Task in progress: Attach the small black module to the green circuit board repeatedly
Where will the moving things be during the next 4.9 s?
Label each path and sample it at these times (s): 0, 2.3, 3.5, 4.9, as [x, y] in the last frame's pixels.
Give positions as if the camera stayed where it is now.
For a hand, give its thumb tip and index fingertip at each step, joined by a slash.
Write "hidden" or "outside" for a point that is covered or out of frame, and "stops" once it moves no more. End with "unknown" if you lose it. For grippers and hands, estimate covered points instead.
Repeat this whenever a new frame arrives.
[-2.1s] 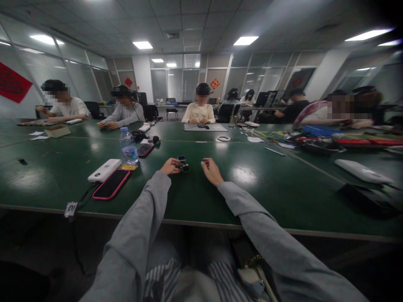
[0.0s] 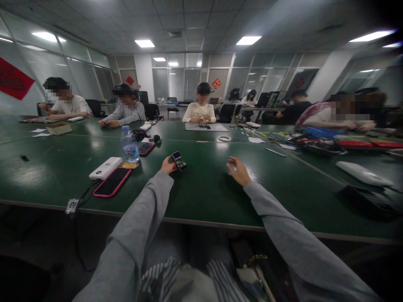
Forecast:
black plastic casing: [367, 202] [229, 157] [186, 159] [188, 165]
right hand: [228, 166]/[231, 158] [235, 156]/[235, 155] [186, 165]/[188, 155] [187, 163]/[185, 163]

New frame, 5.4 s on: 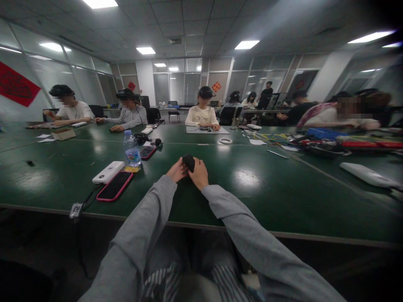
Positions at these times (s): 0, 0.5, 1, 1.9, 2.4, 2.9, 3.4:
green circuit board with small module: [185, 166] [181, 166] [179, 164] [181, 165] [179, 165] [179, 165] [178, 160]
black plastic casing: [189, 162] [184, 165] [183, 162] [202, 163] [252, 174] [333, 192] [333, 192]
left hand: [182, 157]/[187, 162] [178, 156]/[186, 160] [176, 157]/[184, 160] [175, 156]/[184, 161] [172, 156]/[181, 162] [172, 156]/[182, 161] [169, 154]/[181, 159]
right hand: [191, 169]/[193, 158] [184, 173]/[185, 159] [184, 170]/[184, 158] [202, 161]/[202, 161] unknown

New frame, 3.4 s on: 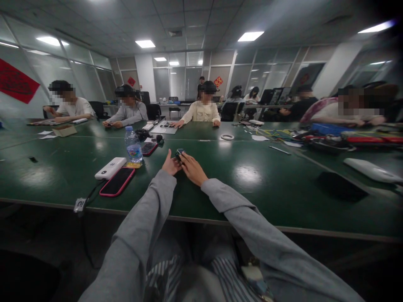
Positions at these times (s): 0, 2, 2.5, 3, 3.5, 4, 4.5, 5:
green circuit board with small module: [180, 156] hidden hidden [297, 165] [181, 159] [183, 162] [186, 160] [181, 163]
black plastic casing: [341, 186] [341, 186] [310, 175] [294, 169] [181, 163] [182, 167] [191, 158] [186, 156]
left hand: [170, 150]/[182, 155] [178, 151]/[185, 153] [179, 152]/[185, 153] [180, 153]/[184, 153] [184, 155]/[181, 153] [184, 154]/[184, 152] [182, 151]/[189, 155] [176, 153]/[184, 155]

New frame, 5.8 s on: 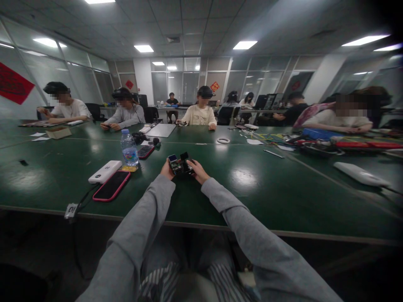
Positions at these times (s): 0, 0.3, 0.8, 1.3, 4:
green circuit board with small module: [174, 164] [173, 164] [174, 165] [174, 164] [193, 161]
black plastic casing: [186, 164] [186, 162] [186, 164] [185, 166] [330, 194]

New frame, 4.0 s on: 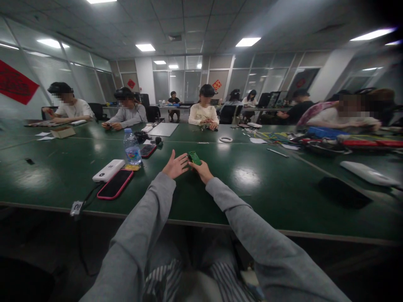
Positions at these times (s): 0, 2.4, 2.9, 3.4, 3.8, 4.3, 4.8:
green circuit board with small module: [195, 159] hidden hidden [317, 177] [202, 157] [181, 164] [182, 164]
black plastic casing: [344, 193] [344, 193] [323, 187] [313, 184] [199, 160] [180, 169] [181, 169]
left hand: [174, 151]/[187, 153] [172, 154]/[176, 152] [172, 154]/[177, 152] [173, 154]/[177, 153] [183, 158]/[181, 155] stops

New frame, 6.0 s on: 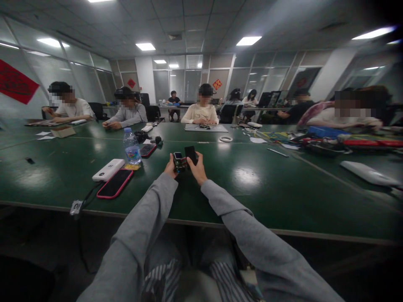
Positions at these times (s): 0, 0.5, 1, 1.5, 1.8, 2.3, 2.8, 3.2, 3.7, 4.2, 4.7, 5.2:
black plastic casing: [191, 156] [188, 160] [186, 160] [183, 157] [184, 157] [183, 159] [174, 161] [177, 161] [183, 156] [184, 156] [188, 155] [180, 164]
right hand: [189, 158]/[195, 152] [192, 157]/[189, 159] [190, 160]/[190, 156] [185, 161]/[188, 154] [187, 160]/[190, 153] [180, 166]/[184, 156] [180, 152]/[185, 145] [181, 159]/[180, 162] [185, 158]/[185, 158] [186, 159]/[186, 158] [187, 159]/[193, 155] [183, 162]/[184, 157]

